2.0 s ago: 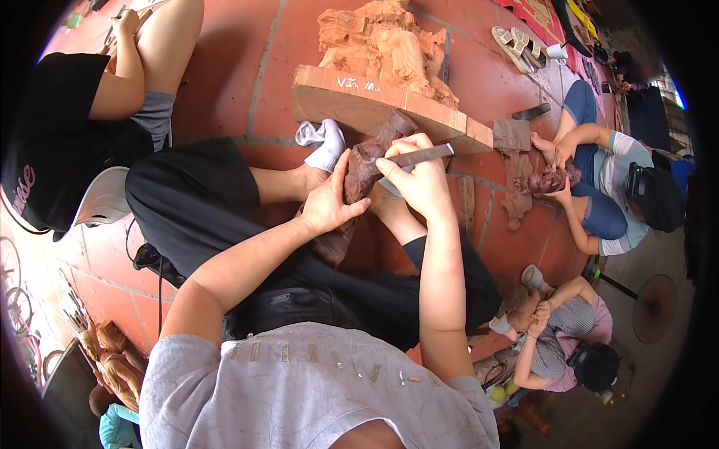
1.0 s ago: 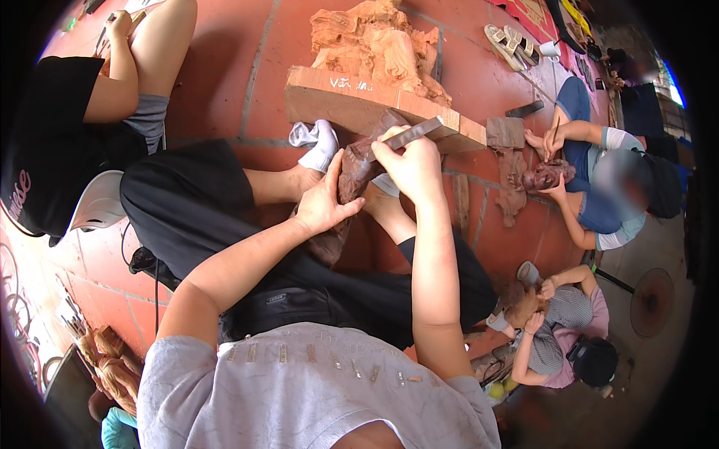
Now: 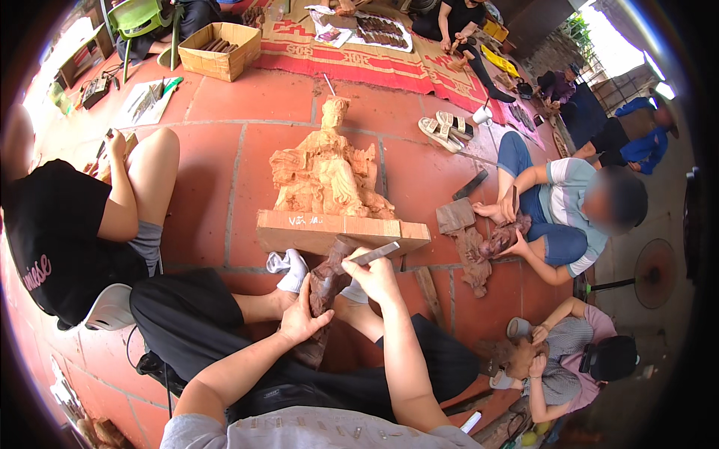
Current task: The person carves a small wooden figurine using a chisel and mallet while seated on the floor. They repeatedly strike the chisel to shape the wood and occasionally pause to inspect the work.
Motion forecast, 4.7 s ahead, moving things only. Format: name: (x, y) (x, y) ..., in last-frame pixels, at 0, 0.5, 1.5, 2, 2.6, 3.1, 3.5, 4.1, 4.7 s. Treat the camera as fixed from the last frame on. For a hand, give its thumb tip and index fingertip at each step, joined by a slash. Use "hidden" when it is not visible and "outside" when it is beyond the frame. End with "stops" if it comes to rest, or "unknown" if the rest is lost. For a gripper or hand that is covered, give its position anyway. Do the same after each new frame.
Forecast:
flat metal chisel: (368, 256) (370, 264) (375, 252) (364, 263) (363, 268) (359, 253) (359, 253) (351, 253) (343, 258)
right hand: (341, 268)/(345, 267) (342, 273)/(345, 269) (349, 263)/(350, 261) (346, 270)/(348, 267) (339, 278)/(341, 270) (332, 271)/(332, 265) stops

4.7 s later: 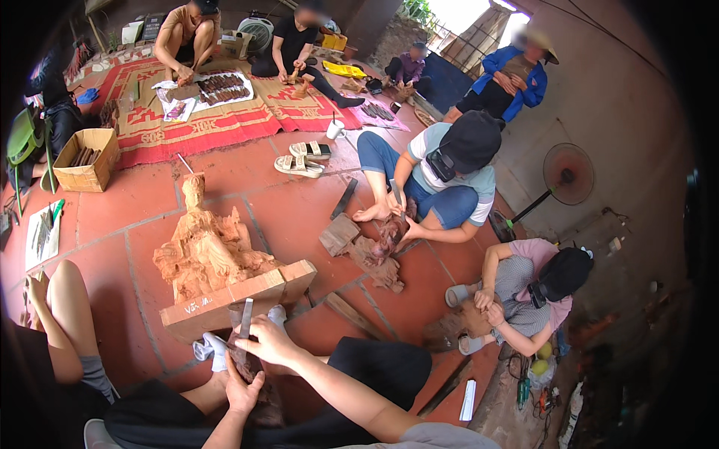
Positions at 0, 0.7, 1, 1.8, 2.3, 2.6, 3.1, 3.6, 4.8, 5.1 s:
flat metal chisel: (246, 322) (248, 321) (246, 324) (259, 309) (253, 322) (259, 312) (261, 319) (266, 311) (327, 357) (320, 360)
left hand: (262, 376)/(222, 350) (264, 376)/(223, 350) (265, 375)/(223, 349) (265, 376)/(223, 350) (265, 376)/(224, 350) (264, 375)/(222, 350) (266, 373)/(224, 349) (269, 372)/(228, 347) (252, 398)/(235, 375) (269, 389)/(247, 353)
right hand: (240, 339)/(241, 333) (239, 331)/(245, 329) (238, 333)/(243, 328) (244, 328)/(248, 322) (242, 334)/(244, 324) (243, 330)/(246, 326) (249, 332)/(250, 327) (251, 326)/(252, 322) (307, 360)/(305, 358) (302, 362)/(299, 359)

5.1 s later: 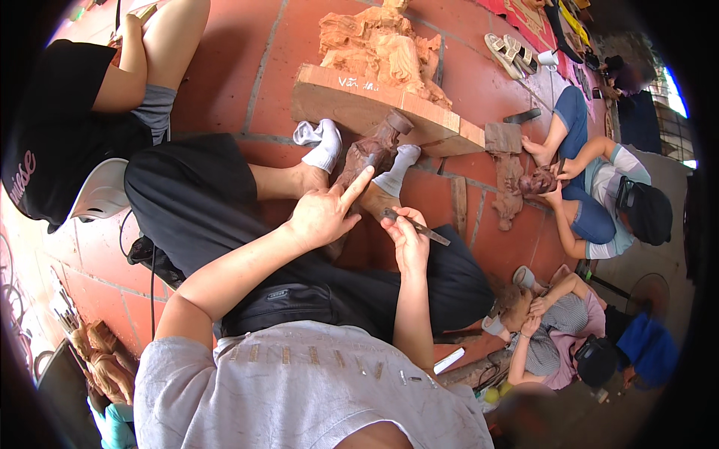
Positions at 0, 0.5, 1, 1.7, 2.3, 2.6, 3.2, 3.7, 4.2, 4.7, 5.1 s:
flat metal chisel: (418, 228) (415, 224) (372, 217) (349, 221) (341, 218) (352, 207) (354, 204) (348, 214) stops
left hand: (352, 218)/(366, 169) (349, 231)/(358, 200) (372, 225)/(357, 244) (349, 226)/(342, 235) (340, 226)/(333, 235) (347, 223)/(341, 230) (351, 222)/(341, 232) (345, 227)/(336, 236) stops
right hand: (401, 216)/(400, 211) (403, 215)/(399, 209) (368, 206)/(371, 193) (356, 213)/(359, 197) (351, 218)/(352, 199) (355, 216)/(359, 195) (359, 212)/(361, 191) (356, 217)/(357, 195) stops

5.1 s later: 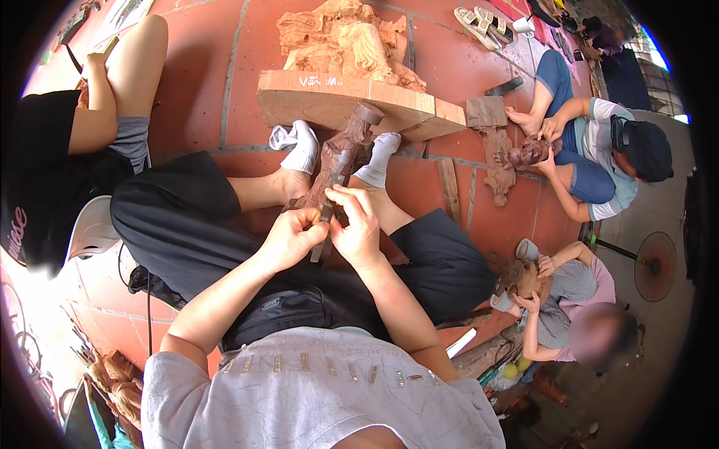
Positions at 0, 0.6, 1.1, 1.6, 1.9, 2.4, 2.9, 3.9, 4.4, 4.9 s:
flat metal chisel: (328, 209) (347, 190) (345, 190) (344, 199) (348, 183) (353, 182) (353, 177) (350, 183) (345, 184) (346, 176)
left hand: (327, 227)/(321, 236) (344, 207)/(335, 214) (342, 206)/(334, 212) (342, 203)/(335, 214) (350, 193)/(345, 200) (348, 194)/(344, 197) (349, 186)/(345, 189) (344, 193)/(340, 195) (337, 191)/(338, 203) (343, 190)/(341, 196)
right hand: (336, 211)/(332, 191) (349, 192)/(349, 170) (345, 194)/(346, 173) (342, 197)/(342, 179) (350, 184)/(350, 165) (351, 185)/(352, 166) (354, 179)/(351, 162) (348, 186)/(345, 167) (347, 185)/(339, 166) (353, 179)/(348, 161)

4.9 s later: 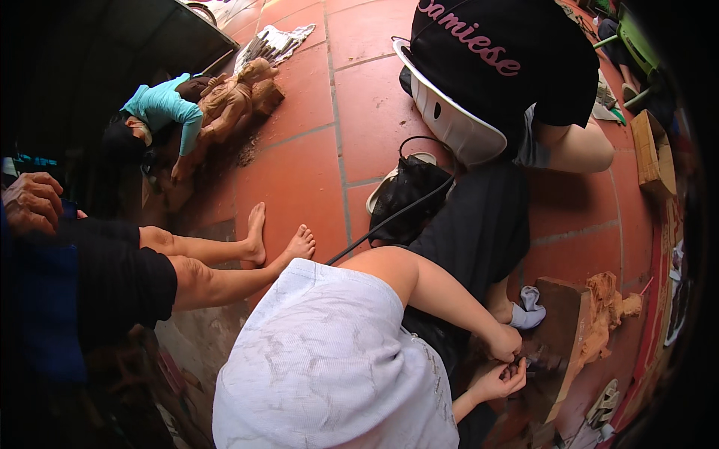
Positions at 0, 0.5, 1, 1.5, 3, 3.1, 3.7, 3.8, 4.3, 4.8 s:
flat metal chisel: (515, 360) (512, 365) (506, 348) (498, 346) (516, 344) (515, 343) (512, 346) (506, 344) (506, 350) (515, 357)
left hand: (507, 362)/(499, 360) (506, 358)/(497, 358) (500, 350)/(489, 346) (495, 347)/(482, 345) (514, 343)/(501, 341) (514, 343)/(501, 341) (511, 346)/(496, 344) (508, 345)/(493, 343) (505, 350)/(490, 347) (502, 356)/(495, 352)
right hand: (510, 364)/(525, 359) (507, 363)/(523, 358) (495, 354)/(515, 352) (490, 353)/(511, 351) (504, 351)/(523, 350) (504, 351)/(523, 350) (501, 353)/(521, 352) (497, 352)/(517, 350) (499, 357)/(519, 355) (497, 361)/(514, 357)

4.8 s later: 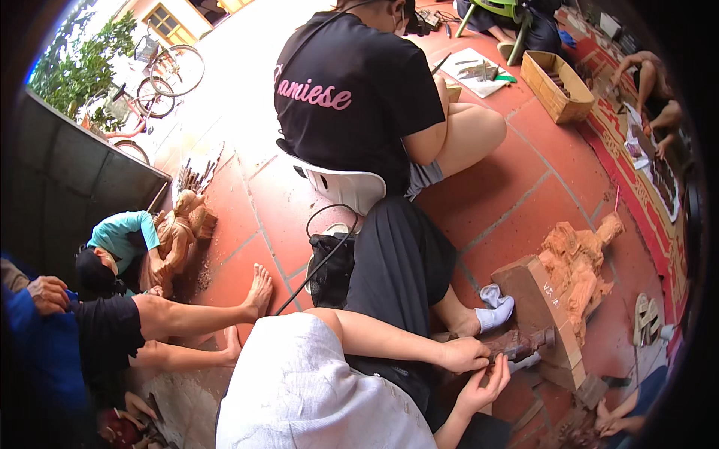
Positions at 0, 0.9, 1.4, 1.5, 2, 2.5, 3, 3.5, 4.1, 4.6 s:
flat metal chisel: (498, 357) (475, 373) (483, 363) (473, 369) (480, 369) (478, 366) (487, 366) (483, 363) (487, 361) (475, 364)
left hand: (481, 363)/(474, 363) (475, 375)/(463, 375) (475, 370)/(461, 369) (473, 372)/(459, 370) (474, 377)/(459, 375) (471, 374)/(458, 372) (479, 374)/(466, 370) (476, 370)/(462, 365) (480, 369)/(467, 367) (471, 370)/(458, 369)

